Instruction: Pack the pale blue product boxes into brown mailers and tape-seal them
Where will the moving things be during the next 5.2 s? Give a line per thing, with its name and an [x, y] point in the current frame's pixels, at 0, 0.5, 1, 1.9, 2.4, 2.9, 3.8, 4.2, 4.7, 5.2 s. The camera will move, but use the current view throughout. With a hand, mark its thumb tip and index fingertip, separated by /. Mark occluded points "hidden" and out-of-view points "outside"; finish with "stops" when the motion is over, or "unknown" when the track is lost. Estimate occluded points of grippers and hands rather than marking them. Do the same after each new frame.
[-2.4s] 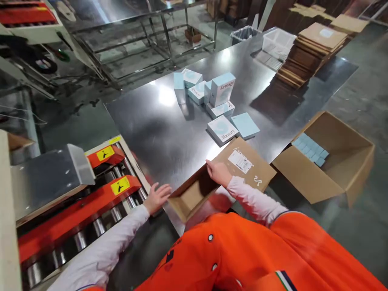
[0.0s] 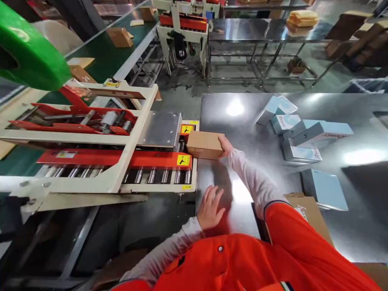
brown cardboard mailer: [205, 145] [187, 144] hidden hidden hidden hidden hidden hidden hidden hidden
brown cardboard mailer: [306, 218] [304, 231] [310, 241] [379, 139] [327, 103] [293, 110] [365, 170] [378, 186] [375, 185] outside
pale blue product box: [325, 190] [325, 190] [325, 190] [325, 190] [325, 190] [325, 190] [325, 190] [256, 172] [259, 169] [259, 173]
pale blue product box: [324, 133] [324, 133] [324, 133] [324, 133] [324, 133] [324, 133] [324, 133] [334, 184] [290, 159] [290, 159]
pale blue product box: [267, 111] [267, 111] [267, 111] [267, 111] [267, 111] [260, 111] [246, 129] stops
left hand: [222, 207]/[223, 191] [239, 229]/[240, 218] [294, 262]/[285, 246] [254, 177]/[252, 172] [248, 136]/[242, 125] [263, 120]/[261, 109] [254, 148]/[258, 138] [256, 187]/[262, 176] [250, 183]/[247, 172] [253, 193]/[253, 191]
right hand: [217, 135]/[218, 137] [295, 209]/[299, 208] [324, 256]/[334, 259] [381, 151]/[380, 152] [332, 115]/[331, 113] [302, 123]/[301, 119] [371, 186]/[374, 183] [323, 189]/[346, 184] [351, 189]/[369, 190] outside

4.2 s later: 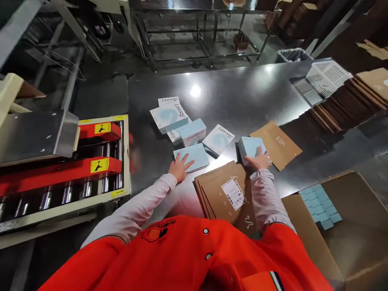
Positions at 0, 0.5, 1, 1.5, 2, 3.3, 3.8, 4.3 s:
brown cardboard mailer: [277, 144] [277, 143] [298, 129] [141, 220] [138, 234] [99, 256] [152, 211] [142, 215]
pale blue product box: [253, 150] [215, 137] stops
left hand: [189, 173]/[195, 161] [181, 171]/[179, 161] [173, 182]/[176, 179] [141, 169]/[133, 157] [141, 184]/[142, 166] [113, 237]/[147, 204] [142, 180]/[143, 178] unknown
right hand: [245, 157]/[261, 148] [265, 151]/[278, 147] [298, 143]/[301, 138] [157, 224]/[165, 222] [153, 230]/[152, 224] [153, 202]/[157, 209] [186, 198]/[186, 195] [180, 200]/[180, 190]

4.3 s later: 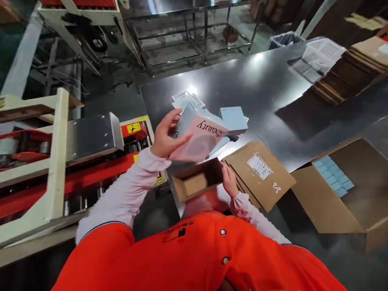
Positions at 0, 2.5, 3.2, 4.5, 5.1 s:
brown cardboard mailer: [259, 171] [248, 175] [205, 191] [216, 177] [194, 195]
right hand: [223, 168]/[217, 164] [267, 175]/[268, 174] [204, 243]/[207, 238] unknown

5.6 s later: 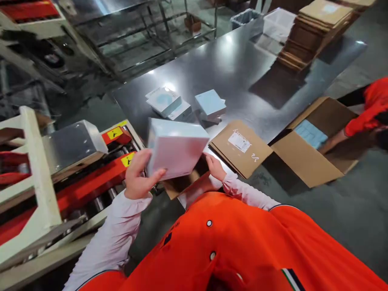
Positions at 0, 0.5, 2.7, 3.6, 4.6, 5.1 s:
brown cardboard mailer: [241, 147] [241, 147] hidden [171, 192] [173, 168] [178, 168]
pale blue product box: [176, 149] [183, 177] hidden hidden hidden hidden
left hand: [163, 168]/[154, 149] [189, 202]/[177, 197] unknown
right hand: [205, 156]/[200, 154] [188, 171]/[186, 166] unknown

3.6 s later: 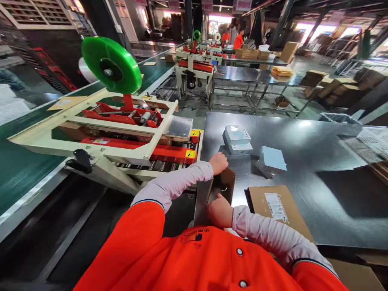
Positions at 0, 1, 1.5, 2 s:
brown cardboard mailer: [215, 196] [228, 183] [225, 186] [231, 184]
pale blue product box: [273, 158] [273, 158] [273, 158] [254, 157]
left hand: [225, 169]/[226, 173] [222, 185]/[232, 173] unknown
right hand: [209, 214]/[211, 216] [247, 165]/[243, 175] [245, 181]/[242, 177] [247, 180]/[243, 178]

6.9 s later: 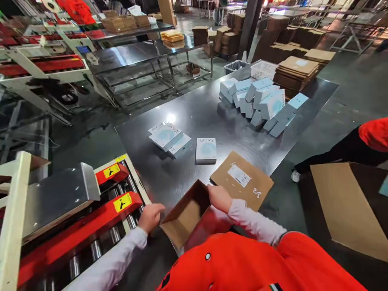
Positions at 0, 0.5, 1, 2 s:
brown cardboard mailer: [188, 216] [191, 205] [188, 214] [179, 217]
pale blue product box: [206, 150] [204, 149] [196, 163] [176, 230]
right hand: [210, 189]/[207, 190] [205, 190]/[198, 187] [205, 192]/[197, 189] [191, 223]/[191, 210]

